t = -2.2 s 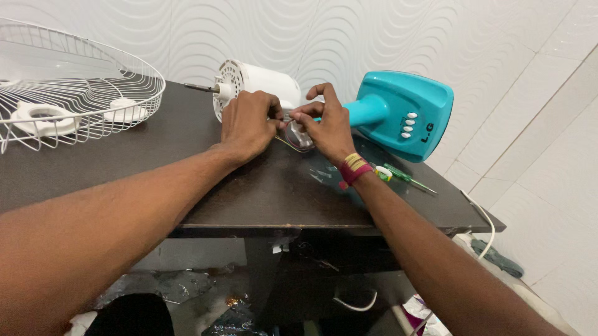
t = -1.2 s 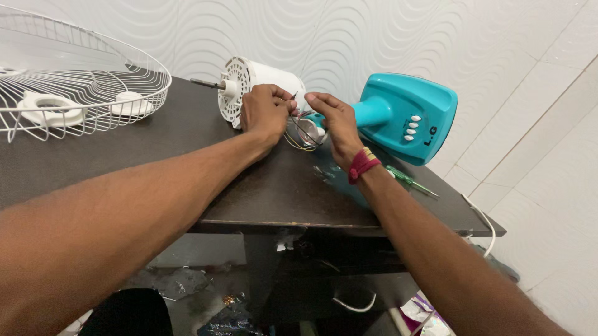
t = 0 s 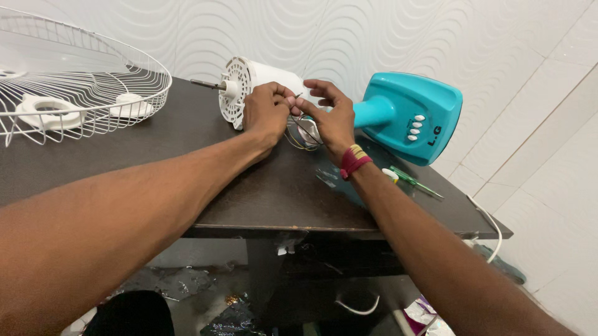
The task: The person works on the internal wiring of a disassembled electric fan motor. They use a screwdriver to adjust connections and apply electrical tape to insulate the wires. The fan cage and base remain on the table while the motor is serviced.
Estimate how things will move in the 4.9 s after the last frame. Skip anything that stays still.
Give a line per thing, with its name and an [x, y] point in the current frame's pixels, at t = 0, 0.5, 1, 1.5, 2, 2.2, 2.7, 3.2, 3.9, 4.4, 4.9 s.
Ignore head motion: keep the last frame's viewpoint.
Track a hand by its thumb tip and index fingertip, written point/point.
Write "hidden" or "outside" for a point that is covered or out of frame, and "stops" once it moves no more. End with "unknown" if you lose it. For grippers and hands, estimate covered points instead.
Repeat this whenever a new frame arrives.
left hand: [291, 97]/[293, 103] [291, 96]/[281, 91] [292, 97]/[286, 90] [297, 99]/[288, 92] [300, 105]/[293, 104] [299, 104]/[297, 103] [298, 103]/[298, 106] [299, 104]/[298, 102] [300, 108]/[299, 104] [299, 102]/[297, 102] [301, 102]/[300, 109]
right hand: [298, 101]/[308, 86] [300, 105]/[305, 95] [306, 101]/[304, 102] [304, 102]/[298, 101] [305, 102]/[302, 103] [305, 102]/[301, 102] [316, 99]/[315, 96] [307, 92]/[305, 104] [311, 103]/[310, 98] stops

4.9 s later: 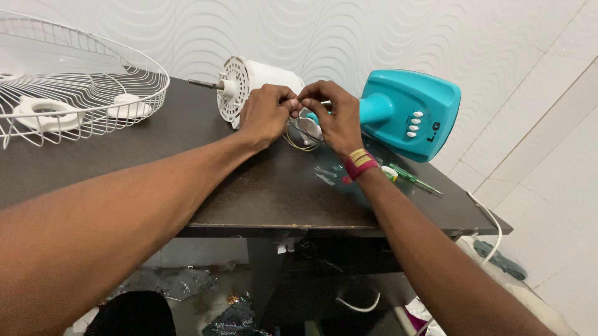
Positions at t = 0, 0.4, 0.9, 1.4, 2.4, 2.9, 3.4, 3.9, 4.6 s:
left hand: [298, 100]/[298, 108] [300, 105]/[298, 104] [299, 109]/[299, 107] [296, 108]/[300, 103] [298, 111]/[301, 104] [298, 117]/[300, 98] [288, 125]/[279, 123] [291, 127]/[281, 120] [281, 120]/[280, 113]
right hand: [305, 100]/[304, 97] [322, 88]/[325, 90] [306, 105]/[307, 102] [316, 106]/[315, 96] [308, 106]/[306, 104] [312, 105]/[309, 109] [326, 95]/[318, 99] [295, 118]/[307, 111] [313, 108]/[325, 97]

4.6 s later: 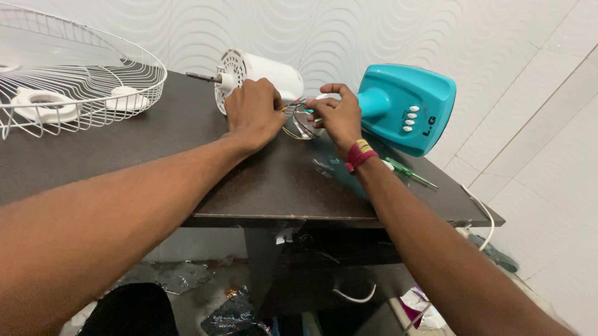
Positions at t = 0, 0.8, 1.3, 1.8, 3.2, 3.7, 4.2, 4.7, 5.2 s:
short clear plastic sleeve: [334, 161] [334, 161] [334, 161] [333, 159] [294, 96] stops
left hand: [277, 113]/[276, 107] [290, 93]/[291, 97] [291, 96]/[291, 100] [291, 96]/[292, 99] [290, 93]/[289, 95] [296, 96]/[293, 98] [292, 91]/[291, 93] stops
right hand: [309, 102]/[322, 90] [346, 113]/[340, 117] [339, 160]/[324, 151] [336, 157]/[333, 155] [296, 95]/[311, 72] [297, 97]/[312, 69] [296, 96]/[302, 91] stops

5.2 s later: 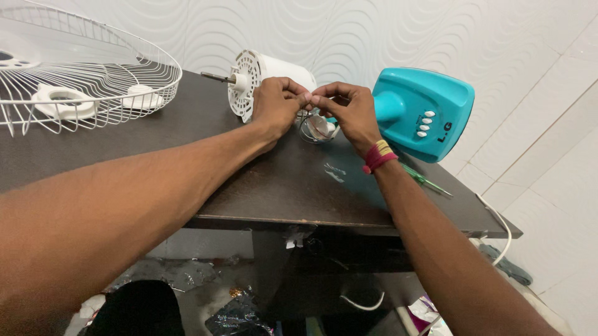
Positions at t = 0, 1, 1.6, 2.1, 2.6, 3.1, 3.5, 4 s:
left hand: [309, 95]/[306, 96] [314, 101]/[305, 92] [304, 94]/[303, 96] [297, 90]/[297, 94] [310, 93]/[301, 96] [309, 99]/[305, 94] [309, 94]/[308, 95] [311, 101]/[311, 95]
right hand: [315, 98]/[314, 95] [311, 100]/[312, 84] [307, 103]/[324, 77] [310, 96]/[319, 88] [312, 91]/[311, 97] [315, 93]/[310, 95] [327, 87]/[319, 79] [315, 95]/[316, 94]

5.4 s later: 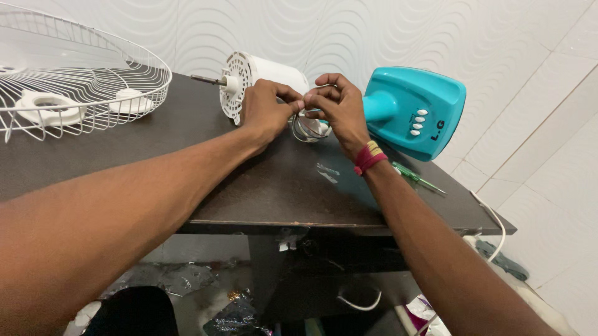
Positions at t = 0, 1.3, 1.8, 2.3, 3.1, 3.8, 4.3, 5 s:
left hand: [303, 104]/[301, 100] [300, 102]/[296, 99] [300, 106]/[300, 100] [299, 103]/[302, 93] [295, 103]/[282, 84] [296, 105]/[281, 83] [296, 102]/[279, 86] [288, 127]/[275, 113]
right hand: [310, 96]/[318, 82] [306, 97]/[315, 90] [304, 98]/[307, 94] [305, 98]/[304, 89] [303, 105]/[312, 80] [306, 92]/[313, 85] [304, 97]/[309, 88] [314, 107]/[315, 104]

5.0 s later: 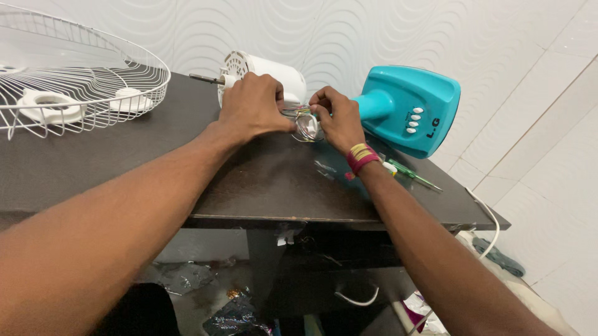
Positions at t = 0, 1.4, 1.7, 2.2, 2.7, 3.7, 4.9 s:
clear plastic sleeve: [325, 166] [325, 166] [325, 166] [325, 166] [325, 166] [322, 161] [302, 90]
left hand: [287, 124]/[274, 110] [303, 108]/[299, 103] [305, 108]/[300, 102] [298, 97]/[299, 97] [297, 102]/[290, 101] [297, 101]/[290, 100] [295, 94]/[292, 93]
right hand: [313, 105]/[314, 102] [305, 103]/[306, 101] [310, 97]/[306, 97] [327, 91]/[320, 87] [339, 150]/[334, 146] [317, 158]/[320, 161] [311, 89]/[327, 64]

